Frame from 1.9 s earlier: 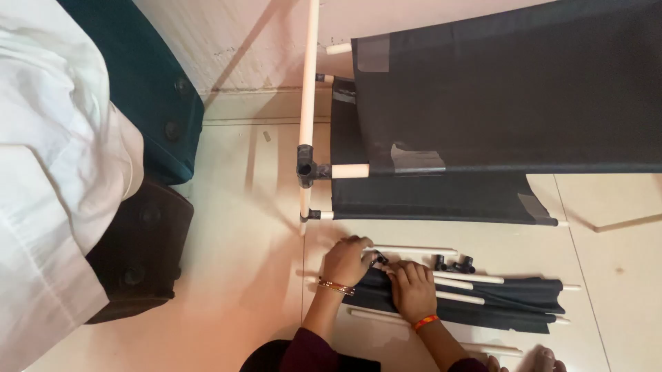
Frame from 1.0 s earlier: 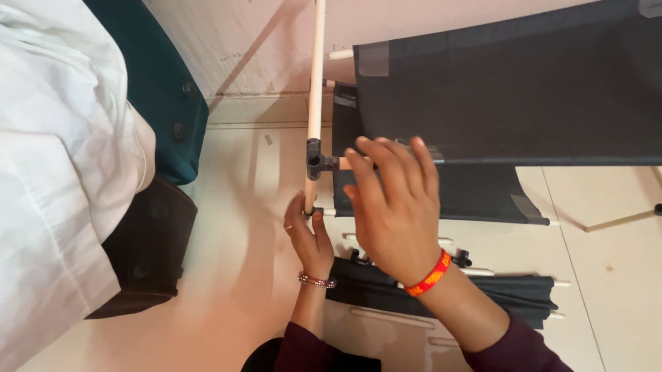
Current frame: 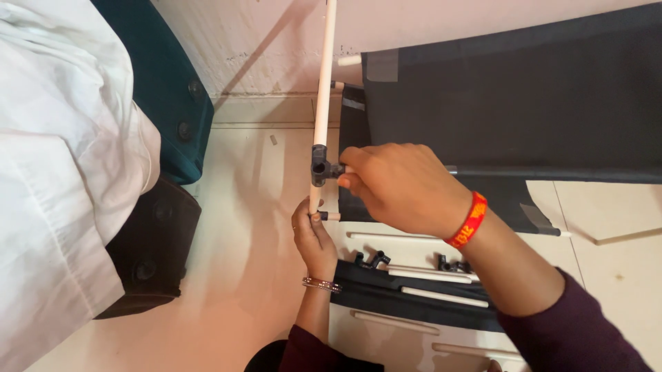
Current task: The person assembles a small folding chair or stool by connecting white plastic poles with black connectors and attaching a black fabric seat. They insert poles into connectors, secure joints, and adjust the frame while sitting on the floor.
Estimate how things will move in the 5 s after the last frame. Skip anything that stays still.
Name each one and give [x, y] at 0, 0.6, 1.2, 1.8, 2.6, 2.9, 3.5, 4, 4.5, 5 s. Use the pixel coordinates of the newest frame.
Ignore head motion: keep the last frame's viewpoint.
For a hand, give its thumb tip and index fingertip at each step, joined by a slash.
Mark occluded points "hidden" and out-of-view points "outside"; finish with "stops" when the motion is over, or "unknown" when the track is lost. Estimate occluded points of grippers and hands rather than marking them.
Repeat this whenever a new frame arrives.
black fabric shelf with rods: [522, 103] [524, 123] [527, 146] [520, 150] [508, 164] [508, 164] [505, 177] [470, 175] [432, 169] [422, 175]
short white pole: hidden hidden hidden hidden hidden [641, 71] [630, 76] [651, 72] [641, 78] [631, 95]
black plastic connector: hidden hidden hidden hidden hidden [654, 34] [641, 44] [658, 37] [641, 43] [630, 66]
white pole frame with black connectors: [321, 132] [326, 132] [331, 131] [319, 131] [346, 102] stops
left hand: [314, 214]/[312, 197] [317, 215]/[312, 199] [309, 214]/[307, 198] [296, 216]/[292, 201] [330, 243]/[298, 230] [521, 297]/[512, 271] outside/[655, 218] [609, 231]/[616, 220] [613, 68]/[607, 42] [609, 85]/[582, 85]
right hand: [340, 178]/[353, 178] [323, 204]/[341, 202] [339, 240]/[352, 234] [352, 240]/[355, 229] unknown

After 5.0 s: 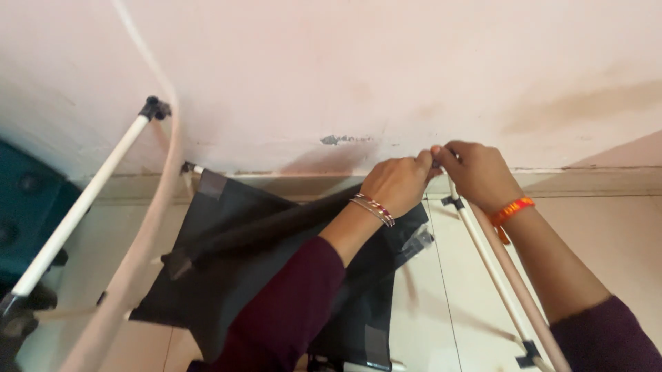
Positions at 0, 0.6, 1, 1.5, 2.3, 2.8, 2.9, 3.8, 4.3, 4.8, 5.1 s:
black fabric shelf with rods: [279, 253] [276, 262] [334, 276] [288, 257] [315, 290] [294, 316] [270, 271] [279, 263] [291, 278] [308, 314] [298, 306]
white pole frame with red label: [491, 269] [496, 282] [498, 288] [500, 286] [517, 305] [479, 253] [480, 254] [490, 264] [497, 266] [470, 267] [472, 274]
long white pole: [512, 279] [516, 291] [517, 297] [512, 300] [532, 324] [474, 272] [468, 267] [413, 217] [492, 253] [461, 240] [406, 223]
short white pole: hidden hidden hidden hidden hidden hidden hidden [423, 298] [416, 303] [408, 309] [403, 313]
short white pole: [452, 186] hidden hidden hidden hidden [461, 242] [464, 247] [502, 179] [498, 181] [494, 183] [491, 184]
black plastic connector: [443, 160] [455, 181] [455, 191] [452, 179] [460, 222] [461, 275] [461, 282] [449, 156] [448, 152] [461, 136] [447, 153]
black plastic connector: hidden hidden hidden hidden hidden hidden hidden [380, 276] [406, 303] [441, 341] [364, 290]
left hand: [437, 172]/[420, 168] [444, 193]/[426, 183] [446, 205]/[439, 205] [434, 189]/[427, 188] [449, 241]/[433, 232] [434, 287]/[411, 277] [417, 298]/[396, 290] [323, 227]/[316, 197] [363, 250]/[361, 240] outside/[376, 313] [339, 359]/[361, 304]
right hand: [435, 151]/[443, 164] [439, 176]/[440, 187] [435, 190]/[442, 200] [442, 179]/[439, 190] [443, 222]/[448, 239] [445, 277]/[453, 268] [460, 288]/[461, 276] [441, 164]/[455, 139] [453, 166]/[443, 141] [463, 141]/[467, 122] [435, 156]/[460, 137]

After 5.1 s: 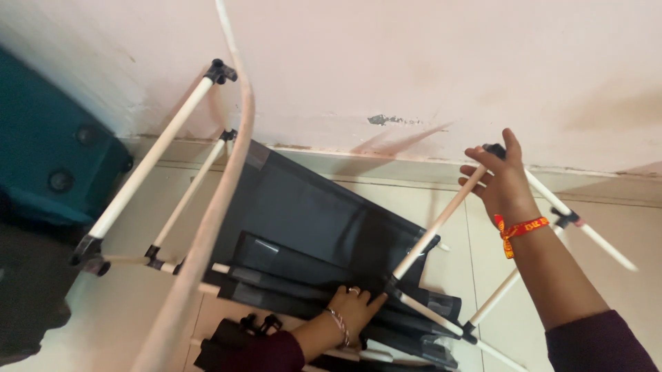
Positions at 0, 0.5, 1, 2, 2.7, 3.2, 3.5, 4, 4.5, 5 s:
black fabric shelf with rods: [321, 295] [329, 324] outside outside stops
white pole frame with red label: [507, 281] [507, 291] [497, 291] [439, 266] [450, 286] [451, 330] [445, 324] [437, 314] [428, 307] [424, 277]
long white pole: [440, 222] [475, 254] [493, 299] [352, 238] [329, 294] [311, 343] [303, 352] [303, 332] [272, 332] [307, 298]
short white pole: [429, 313] [461, 350] [437, 350] [384, 351] [405, 366] outside outside outside outside outside
short white pole: [540, 189] hidden hidden [412, 176] [379, 242] [354, 317] [346, 317] [341, 292] [323, 287] [353, 233]
black plastic connector: [494, 153] [523, 153] [555, 168] [370, 162] [328, 249] [305, 332] [293, 339] [287, 305] [270, 307] [304, 249]
black plastic connector: [391, 286] [432, 346] outside [334, 330] [338, 358] outside outside outside outside [326, 356]
left hand: [355, 351]/[381, 299] [373, 349]/[381, 326] outside/[374, 371] [347, 320]/[363, 335] outside/[330, 335] [357, 364]/[353, 356] [363, 371]/[360, 368] outside/[360, 367] [312, 368]/[311, 351] [311, 308]/[321, 307]
right hand: [480, 155]/[506, 136] [519, 152]/[523, 131] [554, 168]/[551, 139] [370, 343]/[370, 309] outside/[379, 354] outside/[382, 359] outside/[389, 363] outside/[382, 366] outside outside

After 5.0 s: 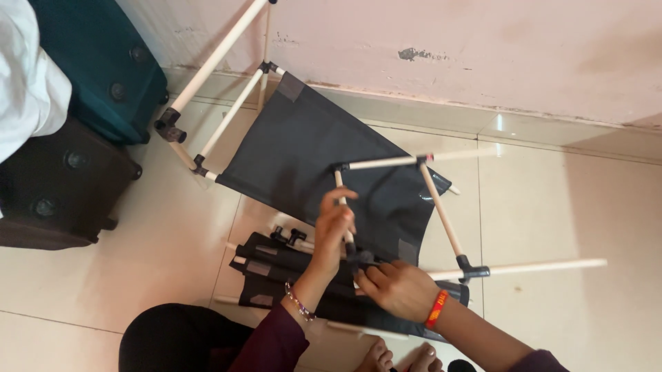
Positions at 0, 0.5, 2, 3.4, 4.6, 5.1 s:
white pole frame with red label: [443, 212] [464, 187] [551, 207] [452, 179] stops
long white pole: [343, 207] [361, 195] [382, 192] [355, 238] [431, 264] [428, 240]
short white pole: [414, 281] [404, 261] hidden [415, 226] stops
short white pole: [383, 162] [421, 115] [488, 203] [415, 128] stops
black plastic connector: [340, 167] [365, 119] [413, 190] [305, 206] [309, 256] [315, 267]
black plastic connector: [358, 255] [364, 277] hidden hidden [502, 278] [461, 286]
left hand: [348, 211]/[354, 219] [359, 203]/[370, 198] [420, 188]/[412, 178] [295, 202]/[302, 199] [322, 252]/[310, 251] [408, 288]/[391, 273]
right hand: [363, 296]/[365, 279] [404, 269]/[401, 257] [431, 189]/[438, 184] [372, 232]/[361, 227] [385, 255]/[385, 243] [461, 215]/[439, 209]

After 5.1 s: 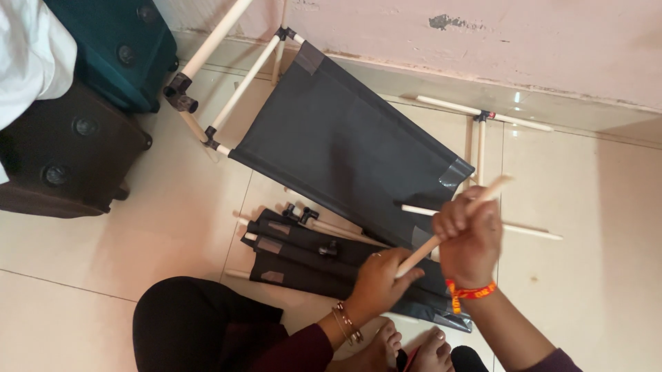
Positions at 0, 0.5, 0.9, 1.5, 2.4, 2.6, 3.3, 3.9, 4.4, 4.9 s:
white pole frame with red label: [481, 160] [481, 160] [481, 160] [481, 160] [481, 160] [481, 160] [494, 173] [452, 202] [455, 190] [427, 181]
long white pole: hidden [529, 222] hidden [484, 219] [393, 238] [395, 240] [386, 245] stops
short white pole: [429, 213] [429, 213] [429, 213] [429, 213] [429, 213] [429, 213] [442, 217] [372, 234] [363, 244] [369, 269]
short white pole: [449, 105] [449, 105] [449, 105] [449, 105] [449, 105] [449, 105] [449, 105] [433, 139] [429, 99] [363, 94]
black plastic connector: [481, 279] [432, 285] [397, 289] [404, 289] [312, 229] hidden hidden hidden hidden hidden
left hand: [425, 277]/[406, 260] [415, 274]/[399, 271] [412, 312]/[393, 311] [412, 296]/[399, 294] [322, 241]/[320, 225] [320, 244]/[322, 224] [334, 252]/[329, 223] [397, 251]/[402, 240] [393, 260]/[391, 255] [394, 268]/[379, 276]
right hand: [492, 206]/[467, 197] [476, 223]/[450, 247] [472, 219]/[452, 257] [449, 224]/[429, 254] [407, 260]/[402, 244] [412, 265]/[400, 240] [470, 230]/[470, 223] [410, 261]/[414, 241] [404, 267]/[409, 259] [412, 271]/[402, 258]

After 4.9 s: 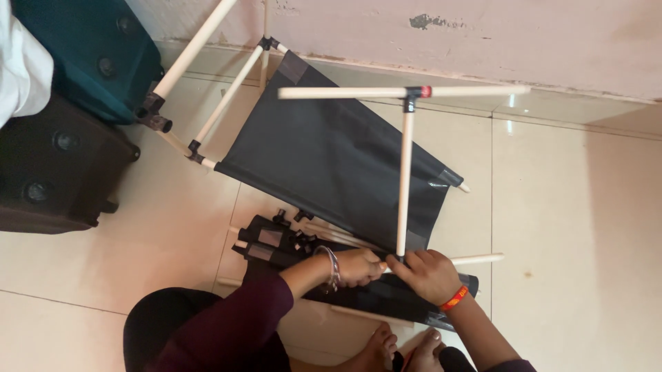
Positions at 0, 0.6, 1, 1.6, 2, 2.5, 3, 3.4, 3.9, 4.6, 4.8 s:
white pole frame with red label: [405, 178] [478, 168] [411, 191] [393, 206] [418, 228] [505, 192] [497, 190] [435, 174] [419, 192] [346, 205] [342, 215]
short white pole: [357, 269] [312, 254] [316, 254] [308, 261] stops
short white pole: [341, 93] [463, 50] [376, 110] [317, 161] [342, 203] [332, 229] [311, 249] [305, 253] stops
left hand: [385, 265]/[371, 274] [356, 260]/[345, 261] [355, 256]/[351, 244] [364, 153]/[352, 145] [387, 186]/[377, 187] [372, 220]/[364, 214] [341, 256]/[340, 249] [360, 207]/[333, 181] [332, 195]/[326, 182] [395, 207]/[371, 159] [447, 203]/[428, 171]
right hand: [403, 268]/[392, 255] [418, 256]/[420, 243] [387, 277]/[390, 262] [423, 281]/[402, 259] [411, 217]/[410, 178] [454, 205]/[447, 193] [471, 197]/[476, 172] [542, 166]/[542, 157] [515, 183]/[501, 180] [453, 217]/[436, 230] [428, 234]/[416, 240]

